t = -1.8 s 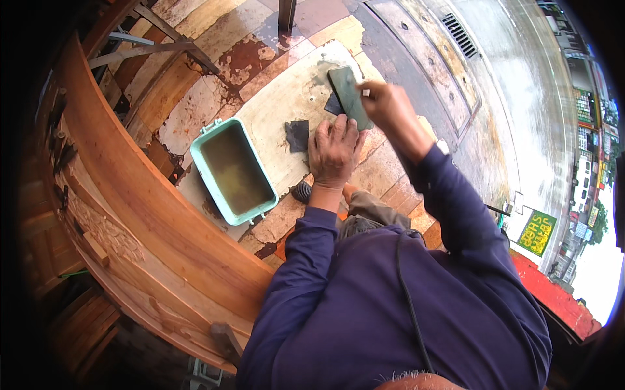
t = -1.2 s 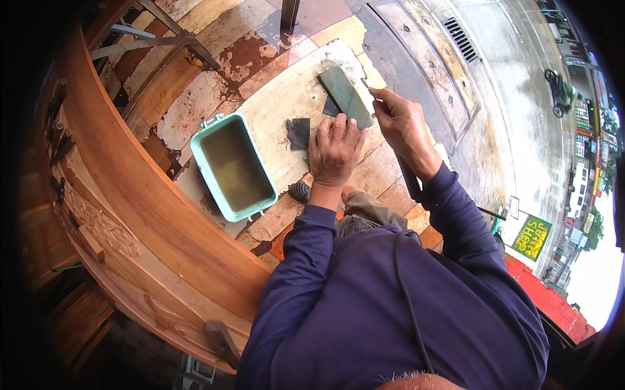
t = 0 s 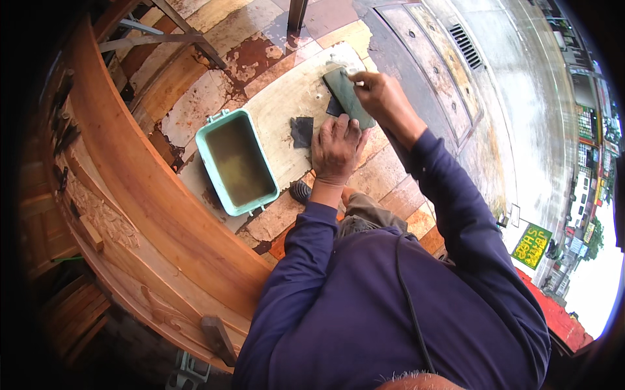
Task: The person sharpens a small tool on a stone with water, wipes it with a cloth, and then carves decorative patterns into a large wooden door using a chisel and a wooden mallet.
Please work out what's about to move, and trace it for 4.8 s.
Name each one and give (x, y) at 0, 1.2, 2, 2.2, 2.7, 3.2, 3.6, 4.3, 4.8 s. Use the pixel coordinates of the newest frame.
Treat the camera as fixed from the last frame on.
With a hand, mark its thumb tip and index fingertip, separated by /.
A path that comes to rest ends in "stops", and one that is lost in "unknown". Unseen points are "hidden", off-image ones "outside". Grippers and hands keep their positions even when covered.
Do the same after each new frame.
small dark metal chisel: (385, 125) (387, 125) (382, 137) (382, 141) (386, 121) (375, 132) (384, 123) (382, 144) (384, 118)
right hand: (353, 94)/(349, 85) (357, 92)/(351, 84) (358, 98)/(350, 90) (358, 107)/(351, 96) (357, 88)/(350, 79) (354, 98)/(348, 90) (355, 90)/(350, 80) (356, 103)/(349, 93) (357, 86)/(351, 77)

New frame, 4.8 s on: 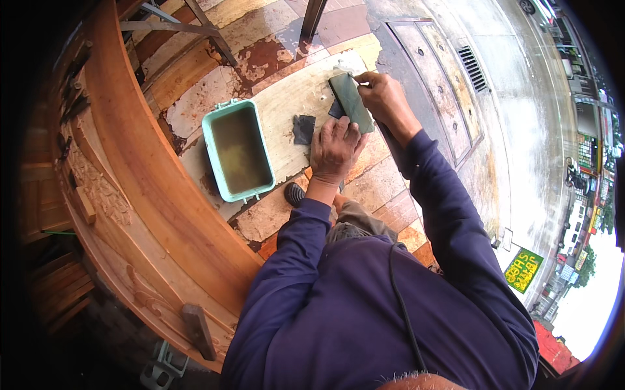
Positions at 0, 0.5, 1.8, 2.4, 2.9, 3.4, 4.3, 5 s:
small dark metal chisel: (384, 126) (380, 139) (430, 176) (435, 171) (438, 163) (431, 169) (400, 112) (395, 102)
left hand: (360, 135)/(354, 124) (361, 135)/(352, 125) (446, 132)/(440, 128) (449, 144)/(446, 133) (438, 138)/(435, 125) (428, 128)/(447, 116) (359, 120)/(340, 104) (360, 127)/(357, 105)
right hand: (361, 93)/(357, 84) (361, 98)/(356, 91) (432, 148)/(424, 144) (434, 150)/(425, 144) (433, 148)/(420, 144) (431, 142)/(419, 133) (387, 102)/(382, 102) (372, 90)/(373, 103)

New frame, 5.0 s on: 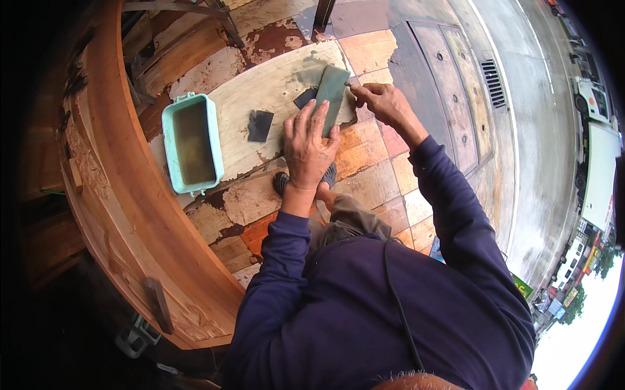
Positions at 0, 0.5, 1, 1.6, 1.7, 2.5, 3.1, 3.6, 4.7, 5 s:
right hand: (354, 87)/(357, 102) (360, 98)/(356, 99) (358, 83)/(367, 103) (355, 85)/(367, 105) (356, 83)/(367, 101) (357, 86)/(365, 103) (354, 87)/(365, 101) (355, 83)/(363, 94) (352, 91)/(363, 106) (353, 88)/(363, 103)

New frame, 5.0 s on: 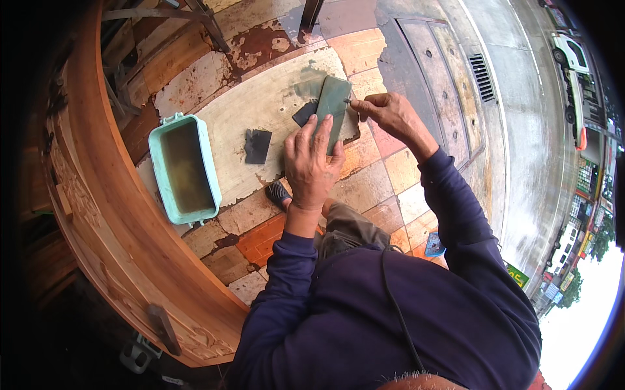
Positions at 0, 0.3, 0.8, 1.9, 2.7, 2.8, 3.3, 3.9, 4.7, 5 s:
small dark metal chisel: (386, 116) (386, 117) (390, 117) (386, 121) (364, 186) (362, 192) (366, 217) (366, 197) (364, 155) (366, 139)
green rectangular sharpening stone: (332, 113) (332, 113) (332, 113) (331, 114) (321, 101) (321, 101) (321, 101) (321, 101) (330, 106) (333, 106)
right hand: (354, 99)/(364, 113) (356, 99)/(364, 113) (358, 99)/(368, 115) (359, 97)/(366, 113) (357, 143)/(345, 159) (355, 153)/(339, 167) (358, 179)/(341, 189) (343, 181)/(339, 170) (345, 116)/(337, 102) (343, 99)/(336, 91)

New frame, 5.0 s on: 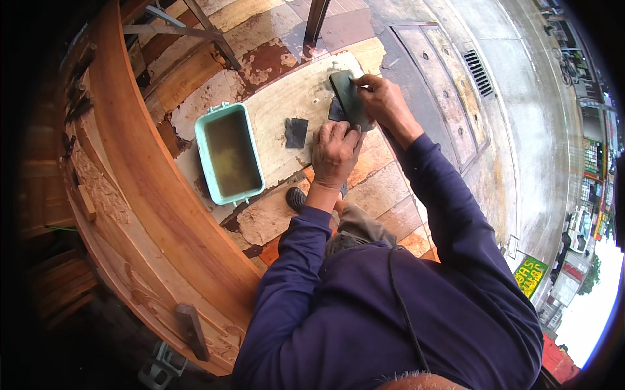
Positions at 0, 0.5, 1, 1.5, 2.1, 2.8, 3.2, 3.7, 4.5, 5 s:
small dark metal chisel: (383, 125) (380, 137) (387, 115) (389, 117) (390, 118) (399, 159) (420, 150) (454, 140) (432, 131) (429, 148)
green rectangular sharpening stone: (352, 100) (348, 100) (351, 102) (353, 101) (356, 100) (348, 98) (348, 98) (348, 98) (343, 100) (339, 95)
left hand: (359, 134)/(356, 131) (359, 133)/(355, 134) (358, 134)/(354, 134) (361, 134)/(357, 132) (362, 134)/(357, 130) (360, 112)/(366, 109) (406, 115)/(399, 111) (446, 112)/(442, 113) (371, 111)/(346, 99) (350, 116)/(325, 103)
right hand: (360, 93)/(353, 87) (358, 100)/(351, 96) (359, 94)/(350, 93) (360, 87)/(352, 84) (360, 85)/(352, 84) (390, 119)/(380, 116) (409, 121)/(400, 120) (444, 119)/(434, 116) (421, 118)/(413, 116) (417, 125)/(411, 122)

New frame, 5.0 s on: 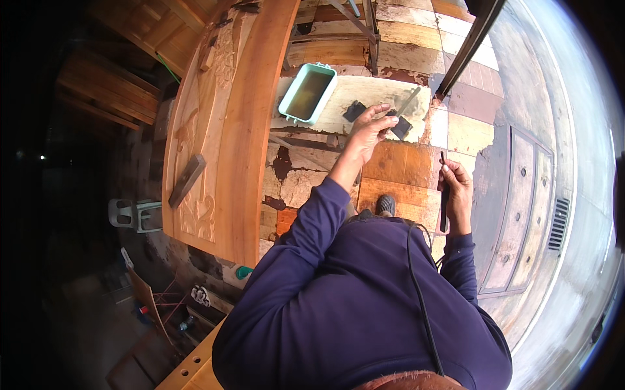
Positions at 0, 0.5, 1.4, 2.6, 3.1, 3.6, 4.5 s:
small dark metal chisel: (444, 193) (426, 185) (401, 138) (396, 123) (269, 199) (195, 248) (146, 222)
green rectangular sharpening stone: (401, 108) (297, 99) hidden hidden hidden hidden hidden
mint green plastic water tub: (308, 94) (308, 94) (313, 94) (289, 229) (274, 288) (227, 293) (190, 285)
dark square pad: (399, 126) (399, 126) (395, 115) (360, 100) (238, 176) (192, 239) (152, 225)
dark square pad: (354, 111) (354, 111) (354, 111) (350, 107) (233, 186) (190, 243) (151, 227)
left hand: (395, 120)/(389, 108) (294, 110)/(288, 98) (297, 101)/(291, 97) (284, 234)/(285, 242) (276, 294)/(277, 295) (236, 304)/(239, 304) (198, 292)/(200, 291)
right hand: (446, 168)/(443, 163) (426, 159)/(424, 155) (375, 109)/(382, 108) (360, 98)/(364, 96) (233, 182)/(237, 176) (187, 242)/(184, 239) (147, 227)/(148, 225)

